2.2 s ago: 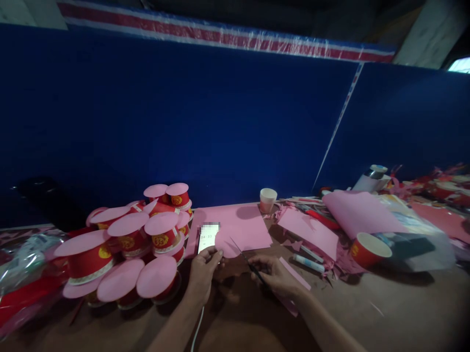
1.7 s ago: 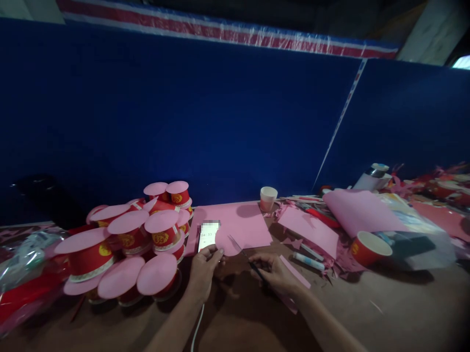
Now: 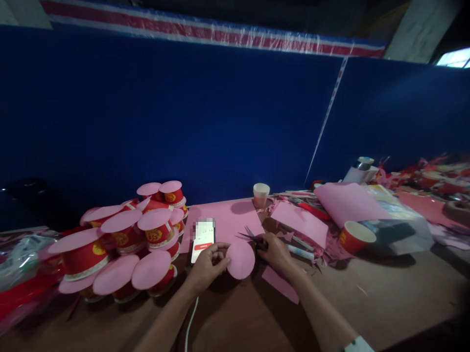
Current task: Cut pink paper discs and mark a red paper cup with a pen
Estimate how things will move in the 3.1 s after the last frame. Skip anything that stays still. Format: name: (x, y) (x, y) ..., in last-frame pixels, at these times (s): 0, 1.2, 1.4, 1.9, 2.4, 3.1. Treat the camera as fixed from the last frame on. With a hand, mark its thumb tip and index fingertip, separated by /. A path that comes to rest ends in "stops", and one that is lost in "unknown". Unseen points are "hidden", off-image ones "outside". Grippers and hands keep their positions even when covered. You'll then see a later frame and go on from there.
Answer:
pink paper disc: (240, 259) (244, 286) stops
left hand: (231, 260)/(230, 249) outside/(259, 318) outside/(260, 317) outside/(258, 307) (266, 349)/(252, 307) (265, 347)/(252, 307)
right hand: (261, 249)/(256, 239) (262, 236)/(255, 233) (264, 237)/(258, 233) (290, 307)/(280, 293) (298, 317)/(290, 306) (293, 300)/(291, 278)

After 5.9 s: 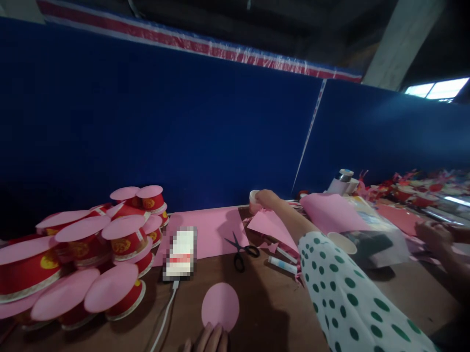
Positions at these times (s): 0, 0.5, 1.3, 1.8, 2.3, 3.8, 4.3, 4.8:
red paper cup with gold emblem: (255, 198) (257, 194) (228, 219) (228, 239) (215, 252) (208, 256) (205, 260) (188, 255)
right hand: (257, 204)/(257, 200) (258, 196)/(259, 192) (235, 220)/(234, 225) (236, 243)/(233, 245) (223, 258)/(218, 260) (209, 282)/(217, 244) (214, 280)/(214, 249) (219, 263)/(214, 254)

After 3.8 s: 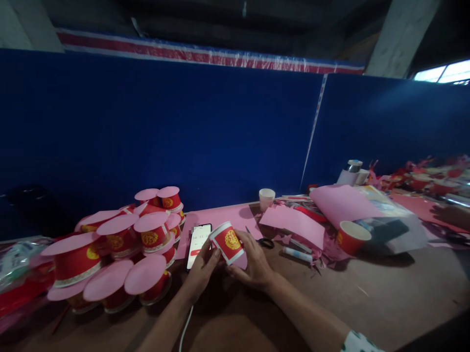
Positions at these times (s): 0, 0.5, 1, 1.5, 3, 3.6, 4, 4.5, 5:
red paper cup with gold emblem: (228, 243) (225, 248) (208, 244) (219, 252) (241, 290) stops
white marker pen: (300, 245) (300, 245) (300, 245) hidden hidden (243, 237) (223, 247) (219, 246) hidden
left hand: (220, 249)/(216, 231) (223, 266)/(216, 231) (218, 251)/(205, 232) (223, 256)/(220, 243) (230, 269)/(234, 255) (222, 254)/(227, 246) (217, 248)/(220, 240) (217, 250)/(218, 239) (209, 242)/(213, 239)
right hand: (231, 267)/(235, 233) (235, 266)/(232, 238) (237, 251)/(232, 243) (277, 236)/(278, 228) (286, 230)/(285, 225) (243, 237)/(241, 242) (223, 251)/(222, 252) (222, 252)/(224, 251) (266, 232)/(265, 225)

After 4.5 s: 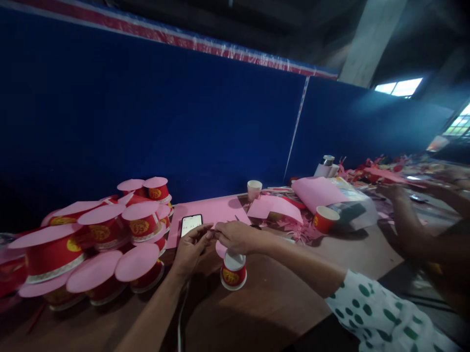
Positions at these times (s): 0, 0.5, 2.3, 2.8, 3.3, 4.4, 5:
white marker pen: (212, 231) hidden (198, 219) (203, 222) (200, 223) (204, 228) (213, 234)
left hand: (212, 233)/(212, 224) (203, 227)/(206, 226) (202, 225)/(205, 234) (203, 229)/(209, 234) (199, 229)/(207, 233) (206, 230)/(206, 223) (211, 233)/(212, 229)
right hand: (216, 235)/(217, 235) (255, 217)/(254, 212) unknown

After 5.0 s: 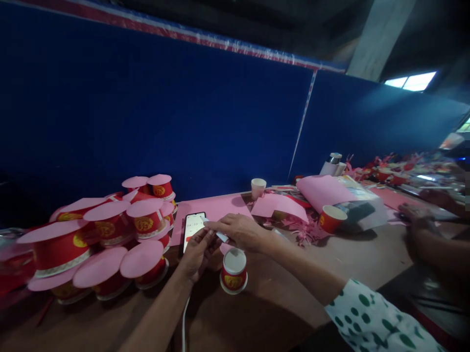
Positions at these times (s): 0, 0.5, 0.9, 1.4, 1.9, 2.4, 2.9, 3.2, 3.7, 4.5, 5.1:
red paper cup with gold emblem: (234, 272) (234, 272) (235, 266) (221, 231) (217, 222) (215, 221) (218, 223) (218, 226) (217, 225) (223, 231) (228, 237)
white marker pen: (217, 233) (245, 216) (250, 222) (250, 223) (247, 227) (242, 232) (243, 236) (240, 240) (246, 232) (248, 232) (255, 229)
left hand: (215, 231)/(215, 227) (232, 295)/(236, 233) (234, 288)/(236, 236) (222, 237)/(217, 226) (210, 229)/(207, 219) (207, 225)/(217, 220) (213, 228)/(216, 222) (214, 229)/(218, 224) (211, 228)/(215, 223) unknown
right hand: (223, 239)/(205, 224) (243, 225)/(237, 213) (246, 225)/(242, 217) (247, 227)/(242, 218) (242, 236)/(237, 224) (239, 244)/(231, 231) (240, 248)/(232, 234) (238, 253)/(229, 239) (242, 245)/(234, 232) (245, 243)/(239, 230) (254, 241)/(252, 222)

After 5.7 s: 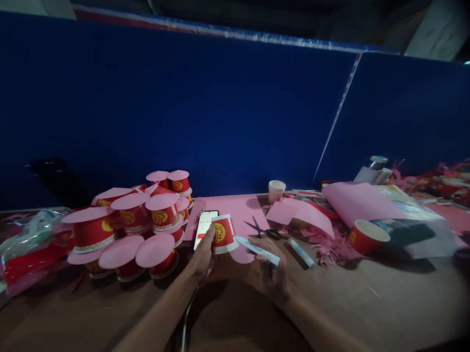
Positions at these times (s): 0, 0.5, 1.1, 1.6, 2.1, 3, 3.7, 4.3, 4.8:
left hand: (216, 226)/(224, 225) (216, 225)/(226, 231) (219, 226)/(229, 230) (218, 227)/(228, 233) (219, 227)/(227, 235) (219, 227)/(229, 229) (219, 226)/(227, 227) (218, 226)/(228, 232) (218, 227)/(227, 234)
right hand: (260, 257)/(250, 245) (251, 253)/(247, 247) (251, 254)/(246, 246) (250, 254)/(245, 247) (251, 254)/(245, 251) (251, 253)/(246, 255) (248, 255)/(247, 258) (250, 256)/(242, 253) (250, 254)/(243, 251)

